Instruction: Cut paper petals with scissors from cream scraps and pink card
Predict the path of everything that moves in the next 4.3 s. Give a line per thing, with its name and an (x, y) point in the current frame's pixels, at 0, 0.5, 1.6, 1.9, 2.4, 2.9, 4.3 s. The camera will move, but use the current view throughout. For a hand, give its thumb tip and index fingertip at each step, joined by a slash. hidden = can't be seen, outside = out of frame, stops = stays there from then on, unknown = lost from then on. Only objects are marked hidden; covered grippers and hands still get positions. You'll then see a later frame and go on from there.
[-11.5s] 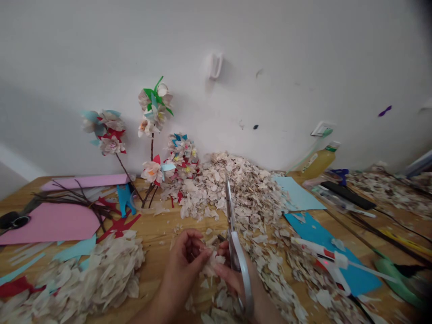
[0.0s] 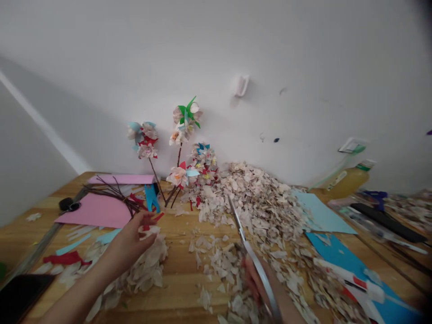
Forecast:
scissors with white-grey handles: (245, 243) (263, 235) (270, 230) (290, 225) (277, 244) (327, 255) (335, 263)
small heap of cream paper trimmings: (228, 270) (228, 270) (269, 288) (267, 300) (267, 312) (309, 318) (339, 309)
left hand: (159, 230)/(156, 216) (172, 243)/(171, 231) (244, 294)/(254, 271) (224, 264)/(234, 244) outside/(223, 282) outside unknown
right hand: (246, 246)/(244, 275) (256, 242)/(258, 248) (267, 240)/(269, 241) (285, 237)/(286, 240) (278, 260)/(271, 248) (336, 279)/(327, 273) (347, 286)/(347, 281)

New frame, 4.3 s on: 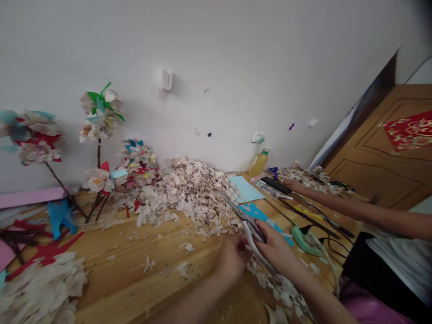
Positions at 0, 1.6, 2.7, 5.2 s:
scissors with white-grey handles: (244, 224) (184, 230) (189, 233) (192, 230)
right hand: (250, 238)/(251, 234) (171, 255)/(179, 239) (169, 256)/(182, 244) (170, 255)/(182, 247)

